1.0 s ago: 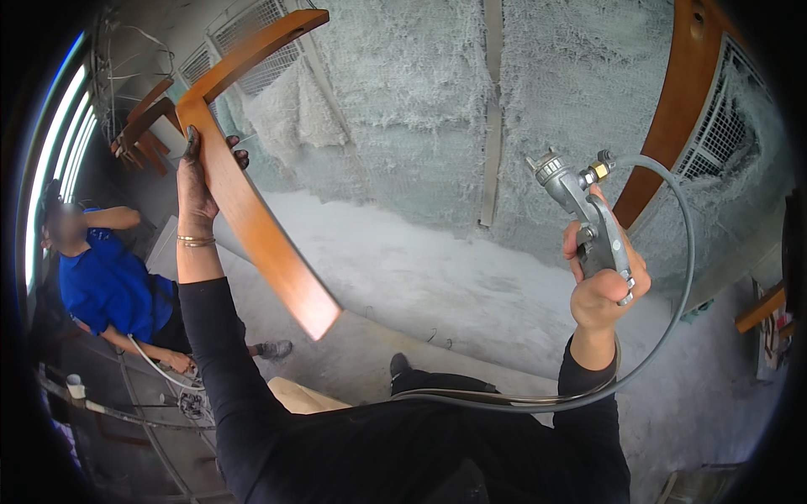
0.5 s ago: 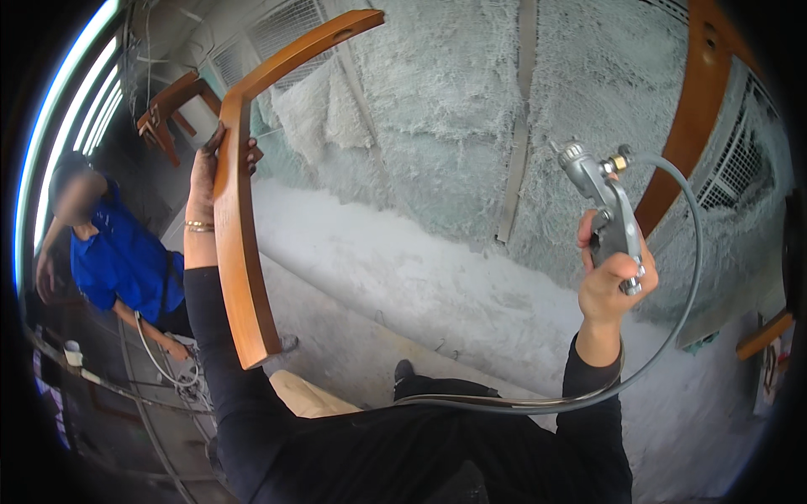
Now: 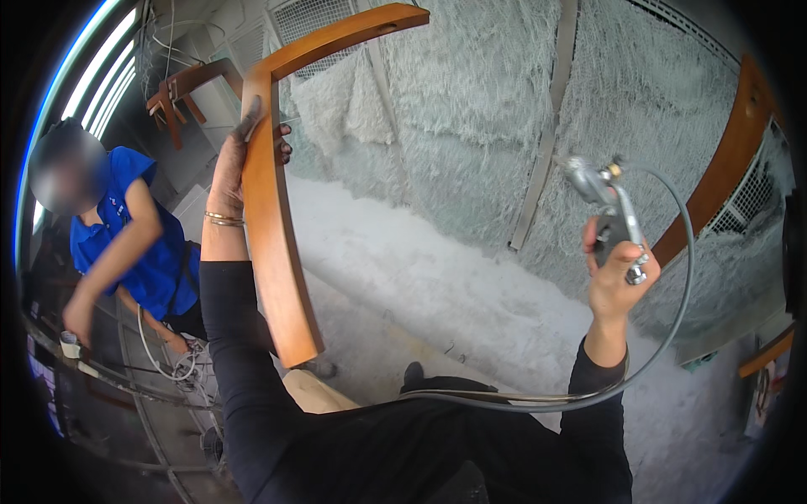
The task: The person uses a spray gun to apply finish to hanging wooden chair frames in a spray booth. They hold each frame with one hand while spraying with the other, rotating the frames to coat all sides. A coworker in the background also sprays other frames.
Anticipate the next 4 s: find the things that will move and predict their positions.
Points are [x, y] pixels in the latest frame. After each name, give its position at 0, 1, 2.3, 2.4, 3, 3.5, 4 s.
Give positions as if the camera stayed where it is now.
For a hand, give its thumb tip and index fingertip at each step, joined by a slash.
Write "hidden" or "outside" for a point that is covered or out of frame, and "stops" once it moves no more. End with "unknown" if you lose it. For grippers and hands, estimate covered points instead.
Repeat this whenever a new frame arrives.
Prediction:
silver spray gun with hose: [613, 212] [604, 29] [532, 231] [526, 230] [511, 296] [507, 344] [452, 308]
brown wooden chair frame: [261, 101] [271, 73] [263, 55] [266, 57] [318, 116] [349, 125] [287, 126]
left hand: [260, 104]/[275, 116] [272, 112]/[265, 84] [246, 101]/[284, 91] [250, 102]/[283, 95] [287, 80]/[311, 78] [323, 74]/[329, 63] [281, 100]/[277, 93]
right hand: [625, 252]/[601, 197] [637, 1]/[611, 77] [581, 346]/[549, 212] [556, 300]/[539, 212] [520, 323]/[521, 282] [489, 380]/[505, 308] [431, 367]/[471, 277]

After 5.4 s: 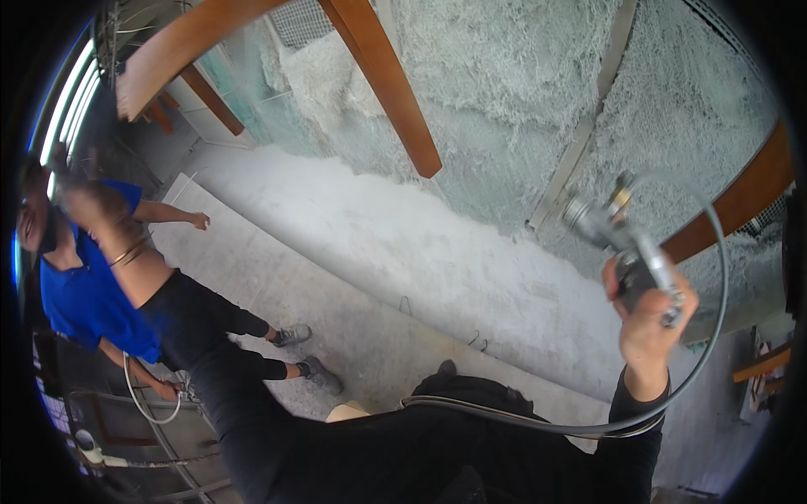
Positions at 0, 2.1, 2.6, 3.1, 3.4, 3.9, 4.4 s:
silver spray gun with hose: [627, 252] [611, 397] [637, 418] [633, 402] [706, 399] hidden [751, 394]
brown wooden chair frame: [347, 15] [538, 24] [541, 43] [544, 84] outside outside outside
left hand: [71, 164]/[69, 149] [511, 28]/[527, 20] unknown
right hand: [659, 308]/[624, 227] [611, 404]/[607, 385] [638, 423]/[632, 406] [635, 408]/[632, 389] [682, 413]/[715, 385] unknown

